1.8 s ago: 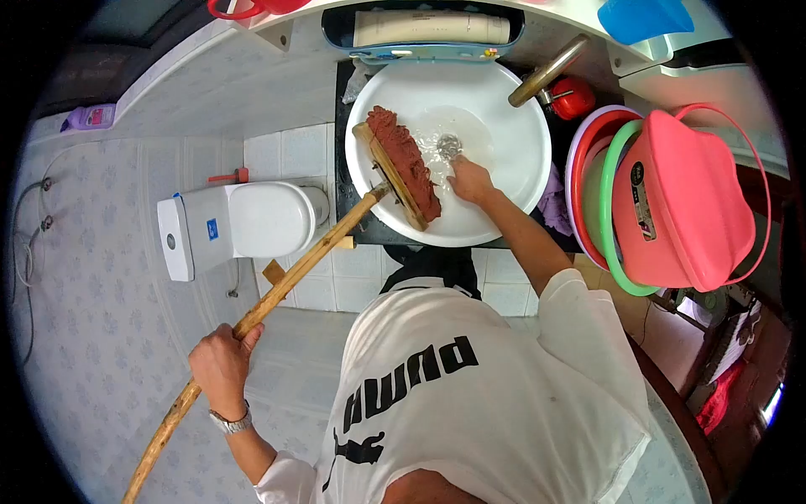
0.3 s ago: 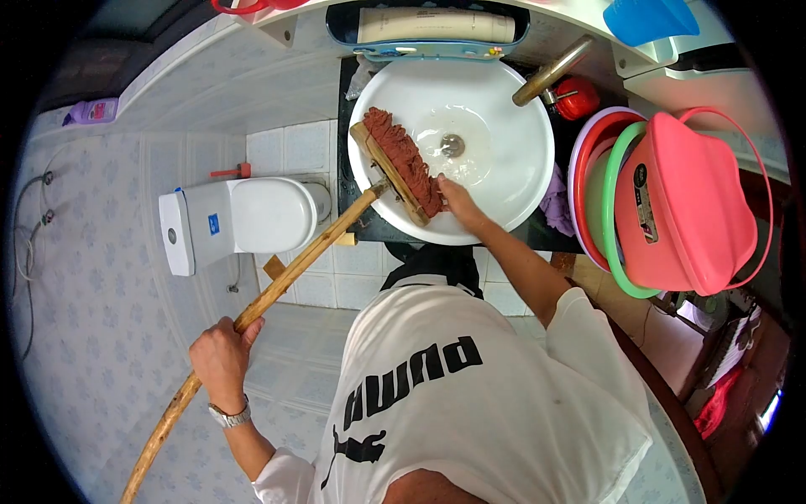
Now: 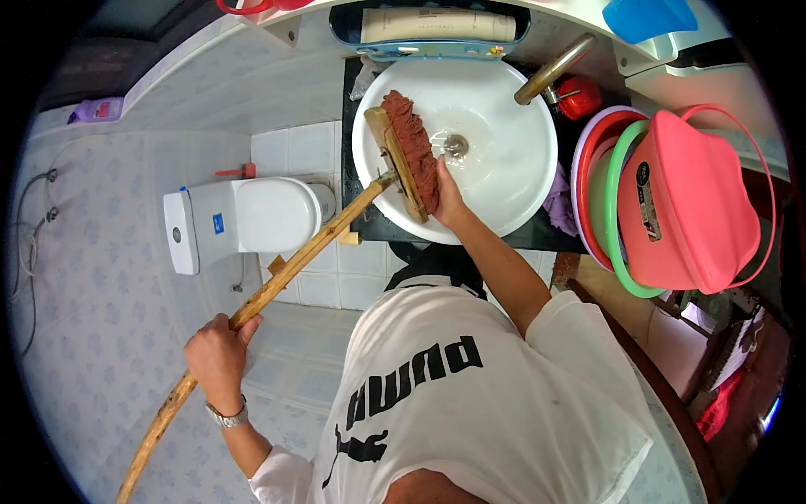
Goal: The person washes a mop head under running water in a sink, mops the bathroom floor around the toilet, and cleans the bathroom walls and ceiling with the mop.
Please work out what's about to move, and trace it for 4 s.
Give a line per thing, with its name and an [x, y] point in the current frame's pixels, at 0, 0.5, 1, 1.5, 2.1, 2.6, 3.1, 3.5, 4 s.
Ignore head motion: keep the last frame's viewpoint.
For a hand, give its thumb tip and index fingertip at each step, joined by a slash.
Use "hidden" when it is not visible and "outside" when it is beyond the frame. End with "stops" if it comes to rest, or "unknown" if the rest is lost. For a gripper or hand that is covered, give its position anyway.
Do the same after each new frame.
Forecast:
wooden-handled mop with reddish-brown head: [306, 253] [299, 247] [304, 245] [309, 234] [306, 240] [308, 236] [302, 252] [300, 245] [307, 239]
left hand: [257, 321]/[226, 338] [247, 320]/[215, 341] [252, 314]/[221, 334] [260, 302]/[228, 323] [254, 309]/[225, 330] [256, 306]/[226, 324] [241, 333]/[213, 350] [242, 324]/[213, 345] [252, 309]/[224, 327]
right hand: [443, 155]/[414, 158] [460, 146]/[419, 144] [429, 134]/[416, 147] [435, 130]/[430, 143] [427, 108]/[398, 126] [425, 114]/[418, 129] [428, 105]/[387, 124] [420, 81]/[387, 97] [414, 91]/[398, 96]

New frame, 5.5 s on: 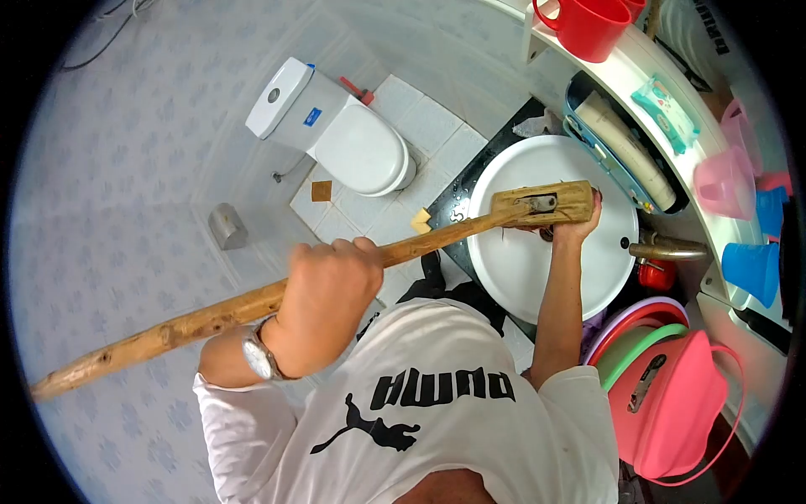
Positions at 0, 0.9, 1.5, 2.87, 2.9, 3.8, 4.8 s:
wooden-handled mop with reddish-brown head: [416, 247] [263, 180] [264, 228] [313, 311] [310, 309] [329, 343] [329, 370]
left hand: [340, 271]/[346, 276] [147, 245]/[148, 247] [280, 185]/[275, 184] [339, 422]/[332, 429] [343, 425]/[336, 432] [320, 430]/[320, 434] [433, 464]/[436, 462]
right hand: [596, 197]/[587, 187] [466, 68]/[450, 73] [287, 156]/[286, 161] [306, 239]/[308, 240] [303, 242]/[305, 244] [291, 245]/[294, 244] [288, 321]/[292, 324]

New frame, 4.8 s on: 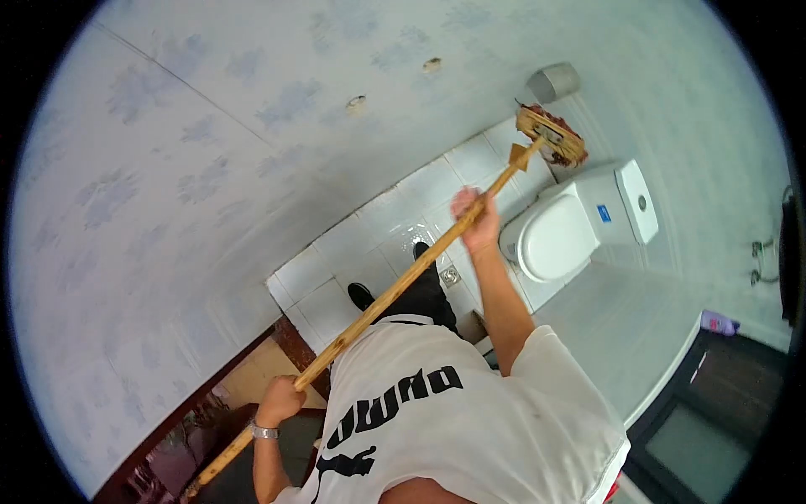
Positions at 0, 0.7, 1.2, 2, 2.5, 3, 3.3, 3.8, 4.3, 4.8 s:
wooden-handled mop with reddish-brown head: [426, 260] [418, 272] [408, 268] [415, 267] [411, 279] [403, 272] [397, 271] [398, 280] [399, 271] [393, 280]
left hand: [301, 392]/[299, 389] [292, 407]/[289, 405] [297, 367]/[294, 369] [296, 387]/[295, 389] [289, 398]/[288, 399] [276, 396]/[277, 398] [272, 398]/[272, 400] [268, 397]/[269, 400] [262, 393]/[266, 400] [261, 401]/[258, 399]
right hand: [484, 190]/[475, 191] [445, 225]/[446, 229] [432, 228]/[433, 239] [438, 232]/[438, 232] [430, 243]/[432, 245] [425, 235]/[422, 235] [418, 240]/[418, 242] [414, 247]/[415, 247] [417, 240]/[422, 242] [413, 244]/[418, 248]

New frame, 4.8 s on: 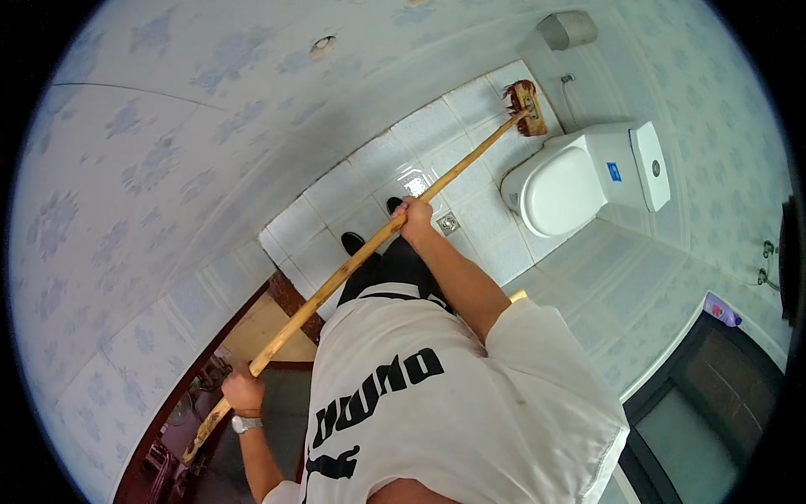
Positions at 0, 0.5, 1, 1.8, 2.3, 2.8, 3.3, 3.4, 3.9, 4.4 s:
wooden-handled mop with reddish-brown head: [379, 238] [390, 245] [374, 245] [380, 248] [375, 246] [382, 241] [377, 257] [378, 257] [374, 255] [393, 249]
left hand: [248, 372]/[245, 371] [267, 371]/[264, 371] [250, 378]/[251, 377] [261, 379]/[258, 373] [260, 372]/[256, 369] [266, 367]/[261, 361] [263, 380]/[259, 374] [265, 378]/[261, 373] [255, 367]/[249, 365] [270, 357]/[265, 358]
right hand: [402, 196]/[407, 201] [419, 197]/[424, 200] [401, 201]/[405, 204] [403, 206]/[407, 209] [393, 213]/[394, 217] [402, 208]/[403, 210] [397, 220]/[398, 224] [400, 217]/[402, 220] [395, 219]/[399, 223] [414, 219]/[416, 222]

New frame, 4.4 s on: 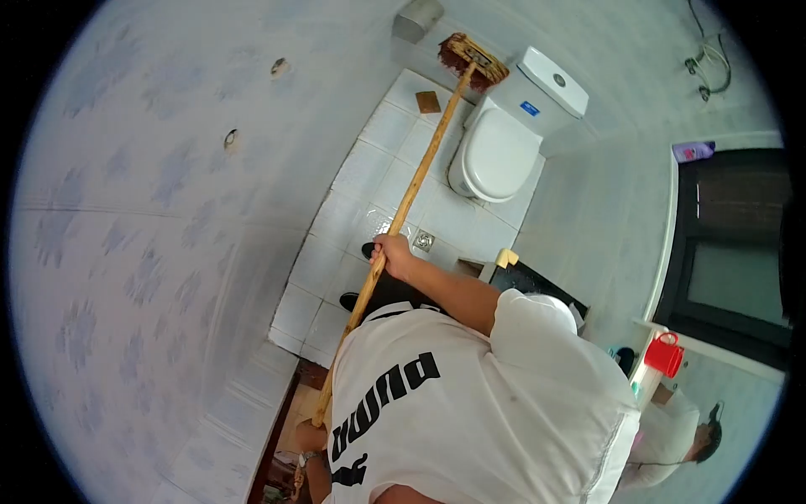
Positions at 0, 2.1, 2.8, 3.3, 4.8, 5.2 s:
wooden-handled mop with reddish-brown head: [373, 275] [415, 277] [473, 172] [468, 148] [425, 222] [379, 250]
left hand: [319, 425]/[316, 428] [231, 502]/outside [216, 325]/[225, 330] [165, 477]/outside [256, 418]/[249, 428] [278, 456]/[266, 461]
right hand: [374, 239]/[377, 240] [438, 213]/[436, 233] [520, 133]/[513, 139] [479, 102]/[475, 114] [450, 172]/[448, 181] [390, 211]/[392, 214]

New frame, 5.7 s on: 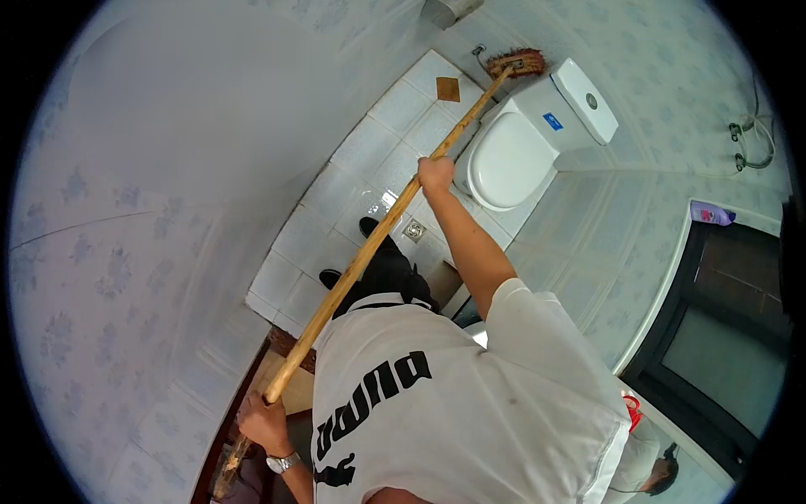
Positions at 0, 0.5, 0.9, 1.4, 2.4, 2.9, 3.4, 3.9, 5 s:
wooden-handled mop with reddish-brown head: [383, 229] [341, 260] [342, 258] [333, 290] [339, 304] [345, 319] [349, 337] [386, 326] [578, 234]
left hand: [269, 394]/[259, 400] [169, 447]/[157, 453] [180, 436]/[176, 453] [173, 464]/[165, 466] [201, 454]/[188, 452] [220, 453]/[207, 455] [196, 465]/[190, 472] [208, 454]/[214, 485] [733, 223]/[769, 286]
right hand: [423, 162]/[428, 167] [356, 225]/[361, 229] [368, 215]/[371, 217] [356, 250]/[361, 252] [365, 268]/[369, 272] [372, 271]/[376, 273] [382, 274]/[385, 277] [429, 249]/[427, 261] [546, 210]/[545, 215]

